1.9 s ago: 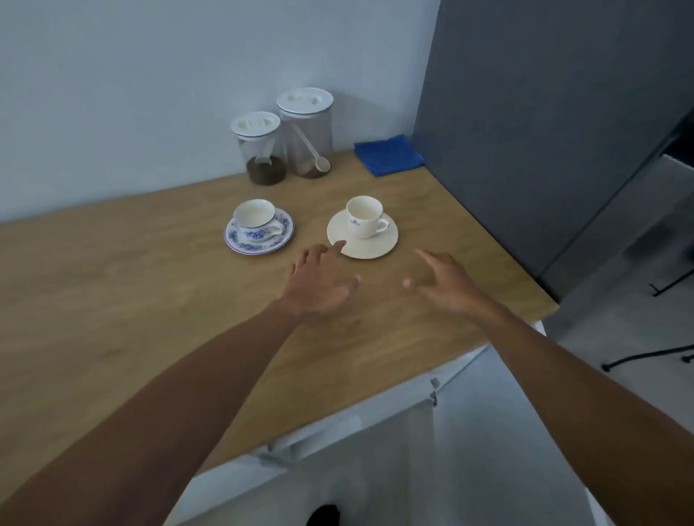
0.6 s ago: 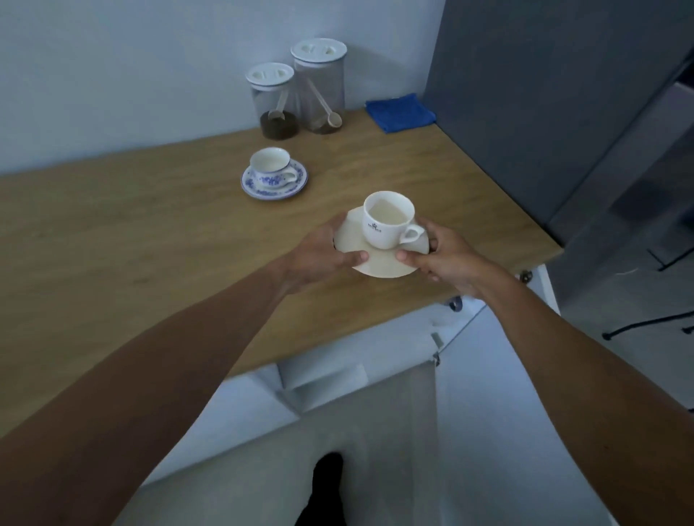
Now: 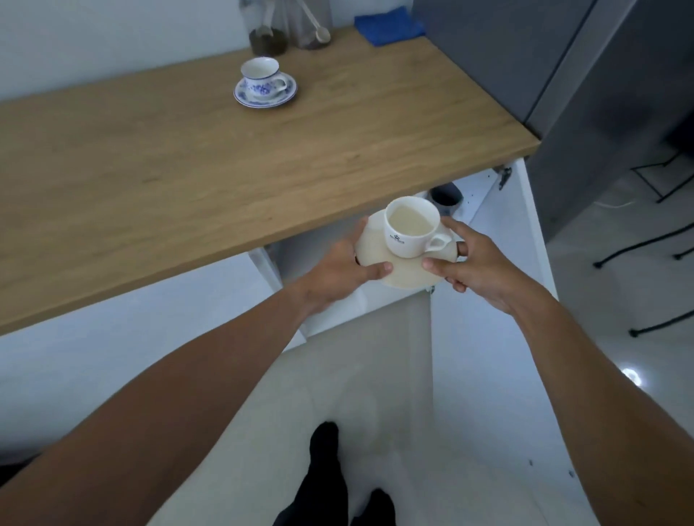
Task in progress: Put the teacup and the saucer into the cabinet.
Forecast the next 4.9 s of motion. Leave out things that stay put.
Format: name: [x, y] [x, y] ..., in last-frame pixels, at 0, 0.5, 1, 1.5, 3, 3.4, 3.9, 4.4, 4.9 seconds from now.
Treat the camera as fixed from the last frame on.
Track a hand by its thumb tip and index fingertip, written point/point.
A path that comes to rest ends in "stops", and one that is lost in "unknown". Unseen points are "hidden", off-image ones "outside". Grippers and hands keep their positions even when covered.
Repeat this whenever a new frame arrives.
white teacup with cream saucer: [409, 237] [386, 274] [374, 236] [371, 206] stops
left hand: [392, 269]/[384, 220] [374, 291]/[368, 260] [368, 250]/[354, 225] [370, 220]/[360, 196] [362, 264]/[352, 240] [360, 293]/[346, 259] [272, 171]/[259, 147] [235, 96]/[223, 87] [254, 93]/[248, 71]
right hand: [424, 265]/[442, 217] [393, 289]/[407, 258] [382, 252]/[393, 229] [375, 216]/[389, 203] [389, 271]/[401, 243] [416, 281]/[425, 243] [355, 171]/[365, 129] [287, 106]/[296, 81] [275, 95]/[275, 76]

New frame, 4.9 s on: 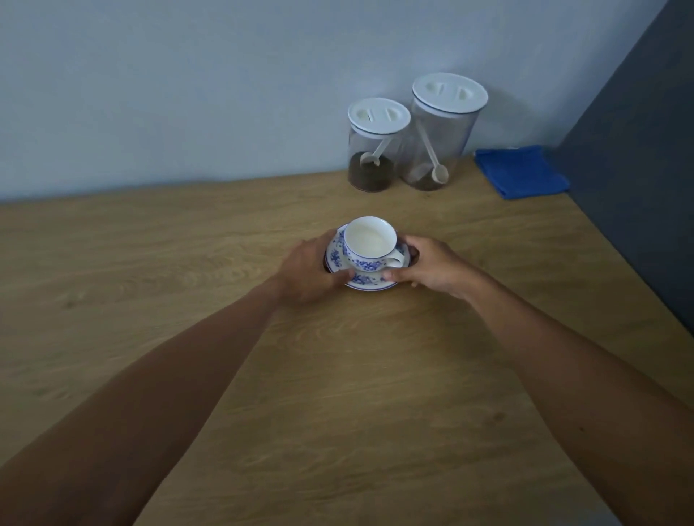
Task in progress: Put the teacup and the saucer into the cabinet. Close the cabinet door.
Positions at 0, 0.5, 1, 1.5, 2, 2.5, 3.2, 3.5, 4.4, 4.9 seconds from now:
blue floral teacup with saucer: [369, 253] [397, 277] [531, 482] outside outside [420, 470] [389, 387] [385, 382] [390, 407] [390, 407]
left hand: [355, 273]/[348, 230] [377, 301]/[378, 250] outside/[493, 431] outside outside [415, 498]/[402, 449] [382, 404]/[367, 371] [383, 403]/[365, 366] [388, 458]/[373, 417] outside/[417, 517]
right hand: [382, 278]/[383, 241] [412, 304]/[418, 252] outside/[562, 453] outside outside [432, 488]/[433, 453] [400, 399]/[404, 383] [397, 393]/[399, 376] [419, 468]/[434, 420] outside/[521, 522]

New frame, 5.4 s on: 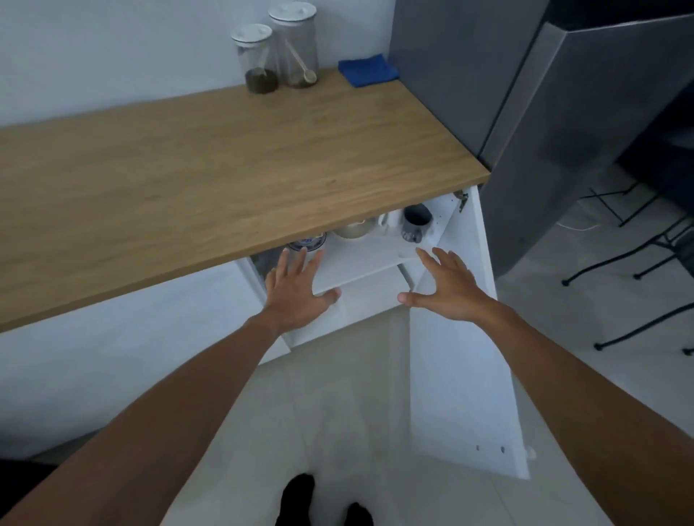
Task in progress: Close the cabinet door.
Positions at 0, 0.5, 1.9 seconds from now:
white cabinet door: [461, 352] [461, 352] [373, 287]
left hand: [339, 287]/[319, 248] [371, 332]/[357, 289] [269, 377]/[267, 353]
right hand: [399, 296]/[418, 247] [521, 392]/[511, 395] [302, 349]/[300, 344]

